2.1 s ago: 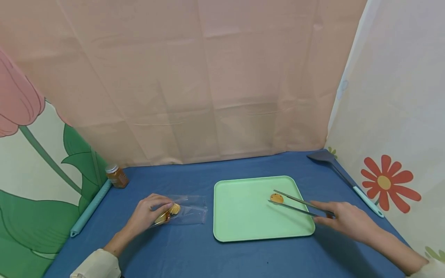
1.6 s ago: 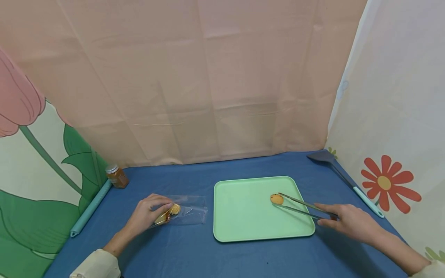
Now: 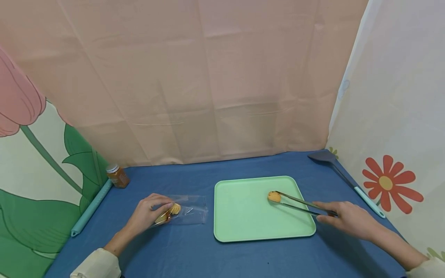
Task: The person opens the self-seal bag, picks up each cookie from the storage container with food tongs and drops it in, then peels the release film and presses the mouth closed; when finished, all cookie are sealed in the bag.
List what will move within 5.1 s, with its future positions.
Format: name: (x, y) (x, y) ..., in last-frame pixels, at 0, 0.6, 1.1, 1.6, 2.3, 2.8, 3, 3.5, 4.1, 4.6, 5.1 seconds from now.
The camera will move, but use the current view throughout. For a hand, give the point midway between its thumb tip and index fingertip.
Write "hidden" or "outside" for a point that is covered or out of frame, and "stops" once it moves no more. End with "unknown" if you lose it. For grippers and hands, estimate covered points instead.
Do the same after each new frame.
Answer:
metal food tongs: (306, 207) (298, 204) (284, 204) (263, 207) (239, 211) (230, 211) (225, 212) (212, 212) (207, 211) (203, 208) (197, 207)
round golden cookie: (275, 197) (265, 195) (251, 196) (232, 201) (210, 209) (200, 211) (197, 211) (185, 212) (181, 213) (176, 209) (173, 208)
right hand: (311, 213) (301, 210) (288, 209) (269, 210) (246, 214) (235, 214) (231, 214) (219, 214) (213, 214) (207, 210) (197, 209)

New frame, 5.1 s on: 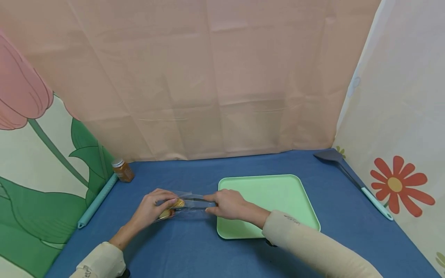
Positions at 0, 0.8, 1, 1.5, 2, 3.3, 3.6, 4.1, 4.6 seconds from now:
metal food tongs: (200, 204) (196, 204) (198, 204) (208, 207) (252, 209) (337, 196) (334, 198) (335, 198) (336, 207)
right hand: (200, 206) (195, 205) (196, 205) (213, 207) (260, 207) (343, 202) (341, 207) (339, 216) (287, 191)

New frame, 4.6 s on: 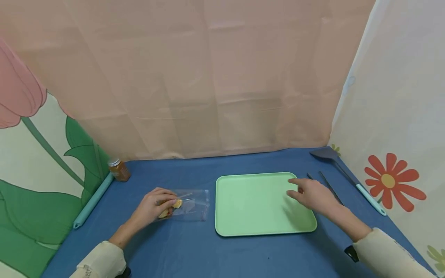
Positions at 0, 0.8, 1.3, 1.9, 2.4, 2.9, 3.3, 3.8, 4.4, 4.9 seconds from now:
left hand: (174, 201) (175, 202) (175, 202) (175, 202) (179, 187) (195, 188) (194, 190) (192, 191) (195, 189) (195, 189)
right hand: (284, 188) (209, 189) (205, 191) (203, 194) (201, 189) (201, 187) (200, 187) (197, 187) (200, 186) (200, 185)

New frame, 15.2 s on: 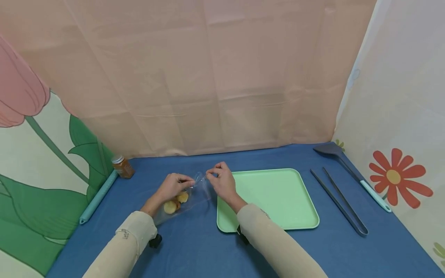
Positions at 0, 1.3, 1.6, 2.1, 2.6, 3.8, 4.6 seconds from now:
thin release film strip: hidden hidden hidden hidden (200, 186) (202, 197) (204, 202)
right hand: (203, 173) (202, 176) (201, 177) (199, 180) (198, 186) (203, 198) (206, 204)

